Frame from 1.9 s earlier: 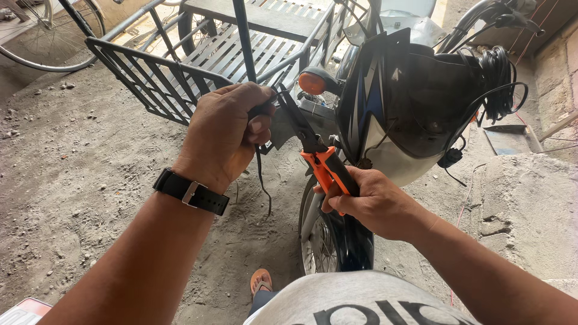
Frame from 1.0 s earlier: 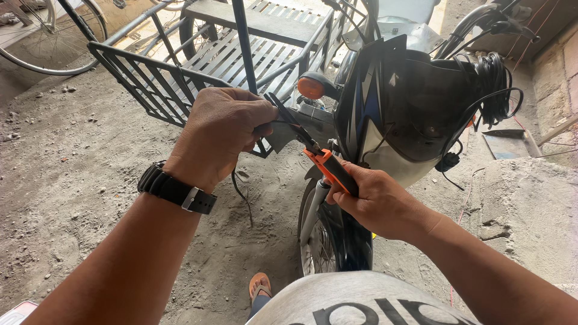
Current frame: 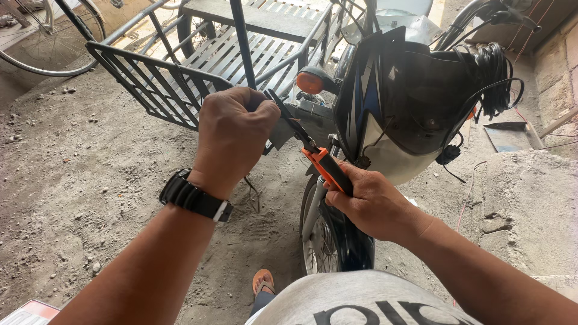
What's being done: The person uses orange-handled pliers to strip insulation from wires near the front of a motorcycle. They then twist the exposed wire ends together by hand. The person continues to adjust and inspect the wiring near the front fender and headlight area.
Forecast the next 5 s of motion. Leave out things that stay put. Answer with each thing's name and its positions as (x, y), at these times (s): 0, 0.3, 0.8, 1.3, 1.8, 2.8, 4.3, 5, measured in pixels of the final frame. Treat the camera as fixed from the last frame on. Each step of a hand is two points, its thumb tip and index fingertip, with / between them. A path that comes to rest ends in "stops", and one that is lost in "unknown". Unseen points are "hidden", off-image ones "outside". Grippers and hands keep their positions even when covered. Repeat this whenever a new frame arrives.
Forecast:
thin black wire: (247, 181) (253, 178) (245, 182) (240, 187) (252, 178) (248, 194) (245, 186) (241, 169)
left hand: (270, 104)/(274, 112) (270, 103)/(277, 109) (275, 107)/(275, 108) (274, 112)/(273, 111) (276, 105)/(280, 111) (289, 119)/(268, 131) (274, 108)/(274, 107) (291, 127)/(271, 119)
right hand: (328, 197)/(327, 190) (329, 192)/(326, 187) (330, 196)/(328, 189) (332, 193)/(326, 178) (331, 191)/(325, 176) (324, 189)/(328, 190) (330, 191)/(323, 170) (333, 193)/(323, 167)

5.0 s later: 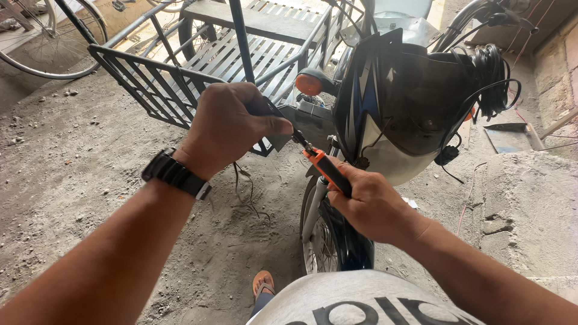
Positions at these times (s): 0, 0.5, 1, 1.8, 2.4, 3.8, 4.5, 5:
orange-handled pliers: (312, 153) (312, 149) (324, 148) (344, 149) (330, 164) (327, 162) (328, 155) (329, 152)
thin black wire: (238, 170) (251, 169) (263, 168) (326, 161) (349, 134) (350, 141) (350, 136) (354, 133)
left hand: (288, 127)/(268, 121) (294, 118)/(266, 127) (267, 109)/(268, 108) (328, 141)/(327, 142) (342, 139)/(339, 137) (340, 139)/(344, 133) (337, 128)/(347, 126) (342, 128)/(346, 123)
right hand: (330, 193)/(320, 168) (328, 191)/(327, 184) (337, 183)/(321, 180) (340, 189)/(345, 173) (358, 141)/(350, 124) (357, 145)/(356, 144) (351, 145)/(349, 128) (393, 101)/(380, 149)

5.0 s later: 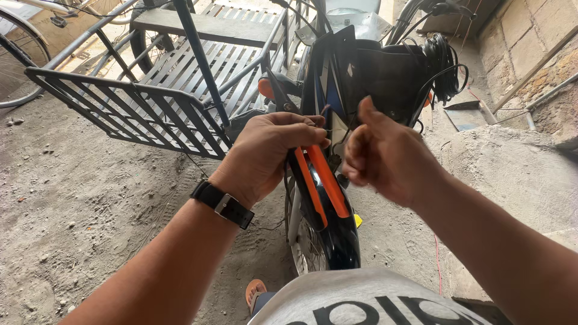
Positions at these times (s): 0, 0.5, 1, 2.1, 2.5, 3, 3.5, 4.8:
right hand: (361, 99)/(355, 146) (345, 138)/(350, 145) (338, 147)/(336, 128) (344, 132)/(346, 152) (340, 147)/(342, 128) (337, 138)/(338, 155) (336, 142)/(335, 138) (360, 117)/(352, 134)

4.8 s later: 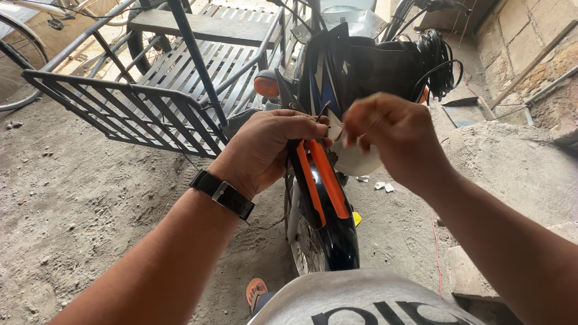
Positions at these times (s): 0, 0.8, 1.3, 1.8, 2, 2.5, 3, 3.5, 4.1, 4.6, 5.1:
left hand: (318, 126)/(323, 122) (319, 123)/(324, 121) (320, 122)/(324, 124) (323, 116)/(327, 122) (319, 122)/(327, 122) (323, 133)/(328, 129) (323, 134)/(326, 135) (326, 135)/(326, 129) (322, 138)/(323, 131) (319, 136)/(320, 131) (325, 136)/(323, 127)
right hand: (357, 113)/(349, 130) (357, 103)/(359, 145) (335, 134)/(335, 127) (355, 106)/(353, 149) (355, 131)/(344, 101) (343, 127)/(348, 138) (349, 139)/(332, 113) (333, 111)/(355, 130) (334, 132)/(338, 135) (345, 134)/(342, 115) (346, 115)/(358, 140)

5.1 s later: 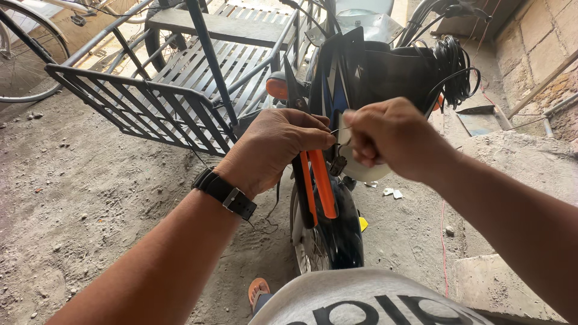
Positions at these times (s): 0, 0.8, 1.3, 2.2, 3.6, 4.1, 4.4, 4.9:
right hand: (353, 118)/(365, 145) (354, 95)/(373, 138) (343, 126)/(348, 129) (344, 120)/(346, 127) (362, 96)/(367, 131) (343, 136)/(342, 134) (348, 113)/(358, 135) (335, 133)/(335, 127)

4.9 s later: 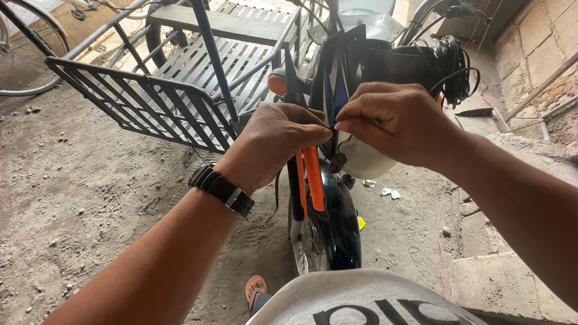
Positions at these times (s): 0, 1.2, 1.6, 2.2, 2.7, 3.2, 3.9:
orange-handled pliers: (304, 155) (303, 171) (305, 176) (306, 175) (303, 180) (309, 185) (312, 183)
thin black wire: (331, 126) (332, 143) (335, 149) (338, 154) (333, 159) (341, 166) (343, 162)
left hand: (329, 132)/(328, 125) (328, 147)/(324, 145) (333, 157)/(328, 151) (335, 159)/(334, 152) (332, 165)/(327, 162) (338, 171)/(333, 164) (340, 168)/(339, 160)
right hand: (338, 128)/(338, 122) (338, 143)/(340, 138) (344, 140)/(355, 152) (346, 158)/(340, 150) (341, 161)/(340, 158) (350, 159)/(357, 179) (351, 165)/(351, 162)

